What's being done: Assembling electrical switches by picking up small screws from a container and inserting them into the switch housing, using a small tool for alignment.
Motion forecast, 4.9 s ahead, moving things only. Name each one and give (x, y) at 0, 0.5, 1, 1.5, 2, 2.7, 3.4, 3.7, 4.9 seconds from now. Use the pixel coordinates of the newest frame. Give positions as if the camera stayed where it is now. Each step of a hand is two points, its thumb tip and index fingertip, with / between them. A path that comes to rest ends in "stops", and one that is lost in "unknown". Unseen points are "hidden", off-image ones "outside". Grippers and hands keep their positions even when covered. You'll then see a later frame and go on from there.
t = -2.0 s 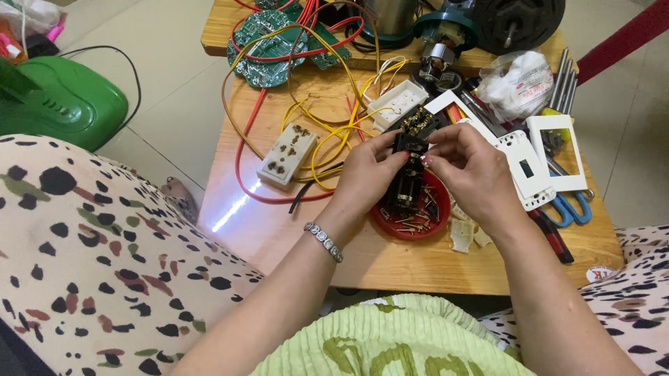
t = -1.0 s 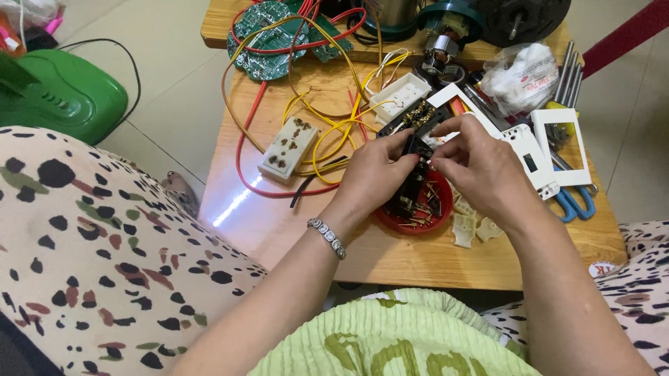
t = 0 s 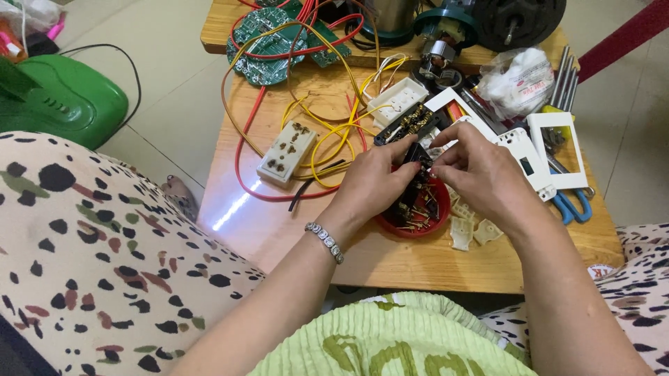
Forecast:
black switch housing: (412, 180) (411, 182) (417, 174) (419, 173) (419, 173) (416, 172) (373, 147) (372, 145) (373, 154)
small orange screwdriver: hidden hidden (468, 188) (468, 188) hidden hidden hidden (454, 166) (425, 139)
left hand: (412, 170)/(416, 139) (412, 169)/(414, 141) (407, 153)/(406, 134) (416, 149)/(408, 127) (418, 153)/(409, 126) (416, 152)/(408, 125) (358, 128)/(352, 117) (356, 131)/(348, 121) (366, 136)/(370, 129)
right hand: (439, 175)/(436, 147) (434, 172)/(437, 145) (463, 142)/(462, 127) (438, 146)/(446, 136) (436, 145)/(443, 137) (428, 148)/(438, 137) (430, 184)/(432, 186) (463, 181)/(465, 182) (453, 149)/(445, 143)

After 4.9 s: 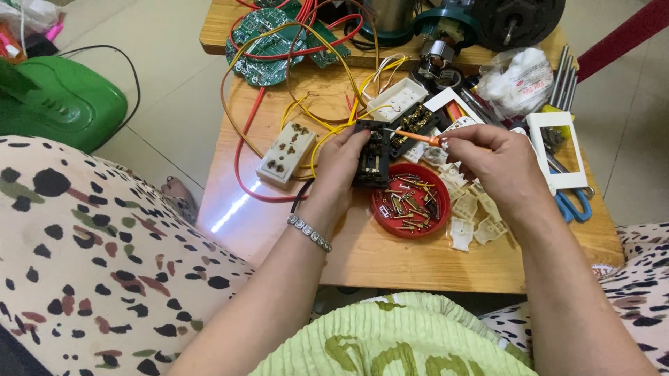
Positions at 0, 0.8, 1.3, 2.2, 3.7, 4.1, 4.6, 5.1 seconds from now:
small orange screwdriver: (422, 138) (438, 146) (438, 145) (438, 137) (429, 149) stops
right hand: (451, 148)/(444, 142) (458, 137)/(450, 145) (456, 136)/(449, 144) (472, 127)/(460, 139) (439, 144)/(439, 145) (439, 145)/(438, 146) (438, 151)/(441, 136) (444, 150)/(446, 140)

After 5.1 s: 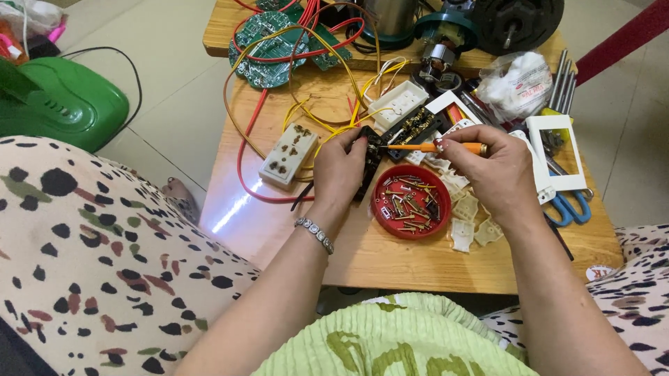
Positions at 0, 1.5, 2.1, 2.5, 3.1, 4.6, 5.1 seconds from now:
right hand: (446, 150)/(448, 140) (438, 155)/(439, 144) (436, 166)/(435, 149) (443, 157)/(440, 153) (441, 156)/(438, 146) (439, 151)/(440, 144) (436, 152)/(437, 145)

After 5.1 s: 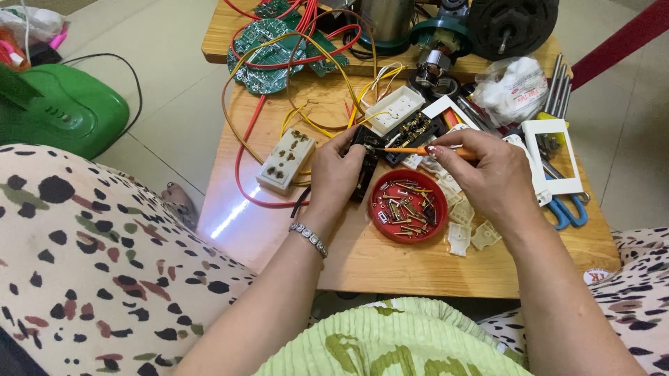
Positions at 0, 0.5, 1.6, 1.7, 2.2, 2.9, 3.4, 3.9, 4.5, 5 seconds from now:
black switch housing: (368, 160) (367, 153) (365, 149) (365, 149) (365, 156) (367, 152) (366, 148) stops
right hand: (435, 152)/(436, 145) (441, 146)/(439, 159) (441, 156)/(438, 143) (440, 157)/(436, 143) (432, 156)/(426, 140) (439, 153)/(438, 150) (444, 148)/(439, 153) (443, 152)/(445, 171) (440, 156)/(442, 178) (440, 161)/(442, 178)

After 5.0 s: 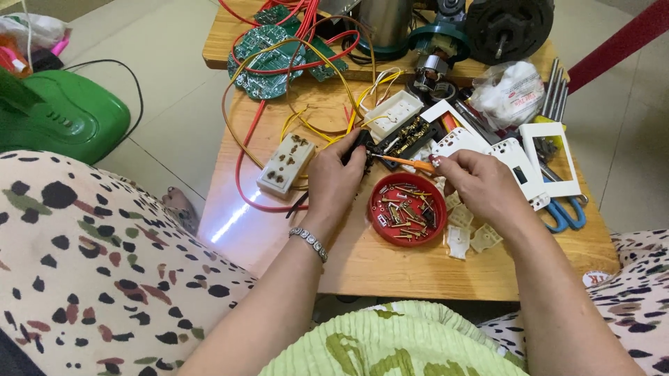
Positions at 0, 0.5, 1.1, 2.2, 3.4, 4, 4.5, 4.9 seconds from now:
small orange screwdriver: (420, 164) (421, 163) (420, 163) (419, 166) (417, 171) (417, 172) (408, 170) (403, 171)
right hand: (439, 164)/(441, 180) (439, 165)/(440, 177) (438, 161)/(439, 176) (425, 179)/(423, 164) (421, 188)/(420, 171) (424, 184)/(419, 169) (424, 180)/(418, 177) (417, 183)/(410, 175)

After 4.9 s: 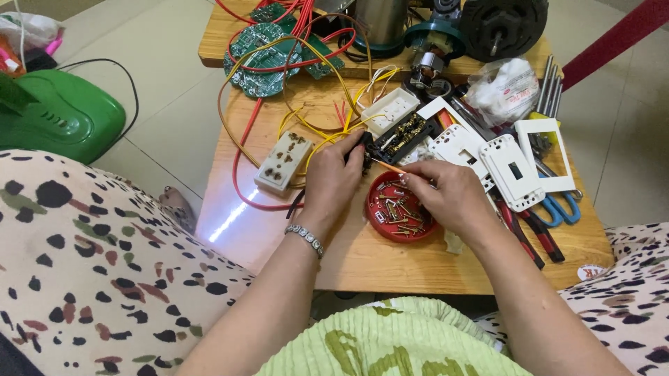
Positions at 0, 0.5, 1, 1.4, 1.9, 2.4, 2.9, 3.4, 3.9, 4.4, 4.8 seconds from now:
small orange screwdriver: (398, 170) (398, 169) (399, 171) (396, 169) (397, 172) (396, 177) (397, 174) (392, 159) (384, 162) (384, 163) (380, 156)
left hand: (363, 154)/(367, 133) (364, 151)/(369, 130) (362, 149)/(369, 128) (361, 148)/(368, 128) (364, 152)/(369, 132) (361, 155)/(366, 136) (361, 152)/(366, 131) (336, 130)/(333, 115) (340, 135)/(339, 125) (345, 134)/(347, 130) (339, 134)/(342, 132)
right hand: (412, 182)/(405, 174) (410, 180)/(404, 175) (414, 181)/(405, 177) (412, 181)/(402, 174) (412, 182)/(403, 176) (411, 184)/(403, 181) (412, 182)/(401, 181) (408, 176)/(396, 163) (397, 182)/(385, 159) (398, 180)/(384, 159) (398, 178)/(387, 153)

